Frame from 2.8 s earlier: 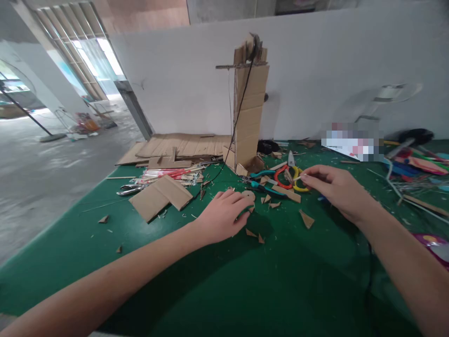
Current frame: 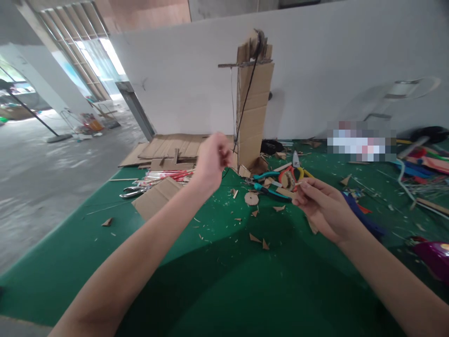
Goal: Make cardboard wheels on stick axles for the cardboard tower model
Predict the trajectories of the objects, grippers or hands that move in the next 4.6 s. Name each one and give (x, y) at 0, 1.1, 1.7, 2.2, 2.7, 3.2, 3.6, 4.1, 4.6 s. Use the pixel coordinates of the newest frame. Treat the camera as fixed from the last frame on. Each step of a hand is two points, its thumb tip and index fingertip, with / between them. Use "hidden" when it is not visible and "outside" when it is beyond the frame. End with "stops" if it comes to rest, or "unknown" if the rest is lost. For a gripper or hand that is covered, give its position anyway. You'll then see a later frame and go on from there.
layered cardboard wheel: (286, 178) (307, 172) (330, 161) (251, 218) (249, 218) (245, 214) (240, 214) stops
thin wooden stick: (295, 184) (315, 175) (340, 167) (261, 213) (255, 211) (252, 206) (247, 205) hidden hidden
small cardboard strip: (286, 193) (311, 207) (307, 226) (239, 218) (238, 212) (234, 213) (233, 210) (236, 213) (239, 213)
left hand: (226, 142)/(234, 150) (301, 210)/(305, 211) (298, 229)/(298, 221) (242, 226)/(246, 204) (235, 216)/(241, 203) (231, 217)/(236, 204) (229, 214)/(238, 204) (233, 218)/(241, 211) (233, 217)/(240, 209)
right hand: (302, 184)/(301, 186) (320, 176)/(320, 176) (342, 169)/(347, 169) (266, 216)/(261, 213) (259, 211)/(255, 212) (256, 206)/(250, 207) (250, 206)/(245, 208) (250, 210)/(245, 210) (286, 185)/(283, 184)

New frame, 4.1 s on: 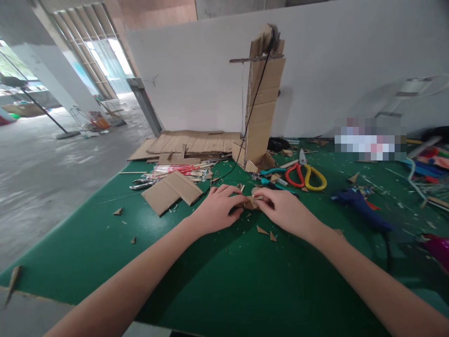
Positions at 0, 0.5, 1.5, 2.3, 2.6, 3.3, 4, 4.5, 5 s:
thin wooden stick: hidden hidden hidden hidden hidden (273, 167) (303, 162) (274, 166) (311, 150)
black cord: (252, 108) (252, 108) (252, 108) (252, 108) (252, 108) (252, 108) (255, 106) (255, 106) (258, 98)
left hand: (241, 209)/(249, 203) (242, 208)/(248, 201) (230, 194)/(234, 194) (229, 198)/(232, 200) (238, 199)/(235, 199) (238, 209)/(248, 190) (229, 195)/(243, 185) (267, 163)/(265, 168) (247, 112)/(265, 122)
right hand: (258, 201)/(253, 202) (294, 178)/(291, 177) (273, 192)/(271, 189) (273, 192)/(275, 191) (276, 191)/(276, 192) (282, 176)/(277, 174) (300, 168)/(294, 160) (286, 176)/(278, 170) (317, 166)/(314, 152)

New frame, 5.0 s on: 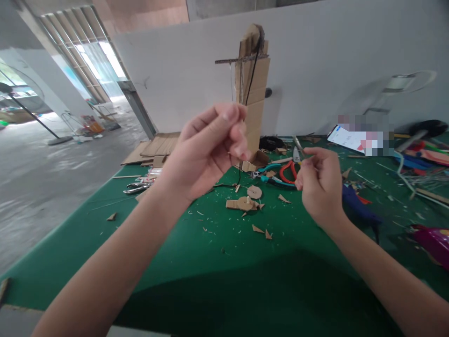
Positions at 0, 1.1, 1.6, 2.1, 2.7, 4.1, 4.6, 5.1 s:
thin wooden stick: (300, 148) (259, 175) (264, 191) (266, 196) (264, 196) (254, 197) (261, 193) (263, 189)
small cardboard strip: (236, 204) (236, 204) (236, 204) (238, 205) (238, 206) (238, 209) (238, 209) (248, 204)
black cord: (247, 98) (244, 111) stops
left hand: (232, 112)/(250, 122) (237, 192)/(244, 193) (221, 191)/(219, 191) (234, 210)/(232, 205) (241, 210)/(233, 200) (249, 206)/(250, 202) (248, 206)/(250, 201) (246, 213)/(246, 201)
right hand: (307, 163)/(304, 149) (267, 183)/(261, 184) (268, 180)/(264, 180) (273, 177)/(268, 189) (270, 182)/(265, 176) (260, 200)/(247, 194) (264, 191)/(256, 182) (275, 173)/(266, 174)

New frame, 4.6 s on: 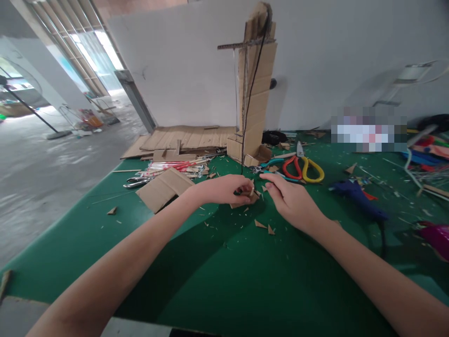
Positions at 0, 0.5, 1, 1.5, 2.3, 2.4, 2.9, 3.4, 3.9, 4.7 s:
thin wooden stick: (265, 188) (268, 183) (251, 190) (250, 190) hidden hidden hidden hidden hidden hidden
small cardboard strip: (241, 204) (251, 199) (249, 199) (250, 199) (250, 199) (250, 199) (251, 199) hidden hidden hidden
left hand: (251, 201)/(253, 196) (249, 208)/(249, 196) (248, 205)/(244, 199) (248, 205)/(240, 200) (249, 206)/(238, 200) (249, 206)/(237, 199) (249, 207)/(239, 201) (250, 206)/(245, 199) (249, 209)/(243, 202) (248, 205)/(247, 198)
right hand: (268, 185)/(260, 177) (281, 166)/(271, 167) (257, 175)/(251, 180) (249, 177)/(243, 184) (259, 182)/(258, 191) (257, 182)/(259, 191) (257, 186)/(259, 194) (249, 194)/(249, 193) (253, 194)/(254, 195) (248, 189)/(250, 198)

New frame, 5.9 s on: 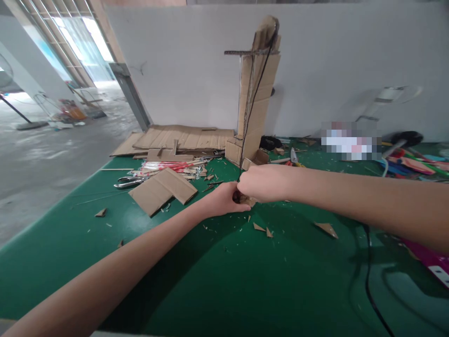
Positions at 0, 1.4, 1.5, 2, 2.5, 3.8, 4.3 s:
layered cardboard wheel: (245, 198) (248, 198) (248, 198) (242, 192) (249, 181) (285, 178) (269, 186)
small cardboard strip: hidden hidden (252, 201) (251, 194) (249, 186) (231, 180) hidden
left hand: (250, 209)/(241, 201) (249, 208)/(243, 203) (249, 208)/(243, 202) (246, 194)/(247, 191) (254, 192)/(254, 167) (235, 189)/(222, 188) (263, 171)/(263, 180)

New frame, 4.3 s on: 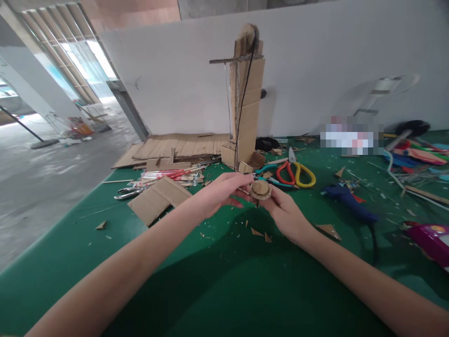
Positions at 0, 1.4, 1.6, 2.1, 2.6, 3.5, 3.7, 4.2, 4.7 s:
layered cardboard wheel: (260, 190) (253, 193) (242, 181) (259, 201) (252, 198) (258, 208) stops
thin wooden stick: hidden (264, 191) (261, 186) (273, 193) (269, 194) (261, 196) stops
flat cardboard disc: (244, 190) (244, 190) (244, 190) (244, 190) (244, 190) (245, 178) (248, 180) (253, 185) (259, 190)
left hand: (253, 176)/(254, 185) (252, 189)/(255, 190) (244, 177)/(248, 178) (237, 196)/(253, 186) (218, 201)/(221, 199) (252, 187)/(254, 179) (269, 187)/(271, 178) (264, 192)/(264, 192) (259, 194)/(260, 198)
right hand: (258, 194)/(252, 194) (274, 183)/(270, 180) (265, 192)/(262, 184) (268, 195)/(265, 182) (257, 184)/(247, 166) (262, 202)/(248, 175) (264, 203)/(253, 186) (266, 201)/(257, 168) (267, 201)/(255, 173)

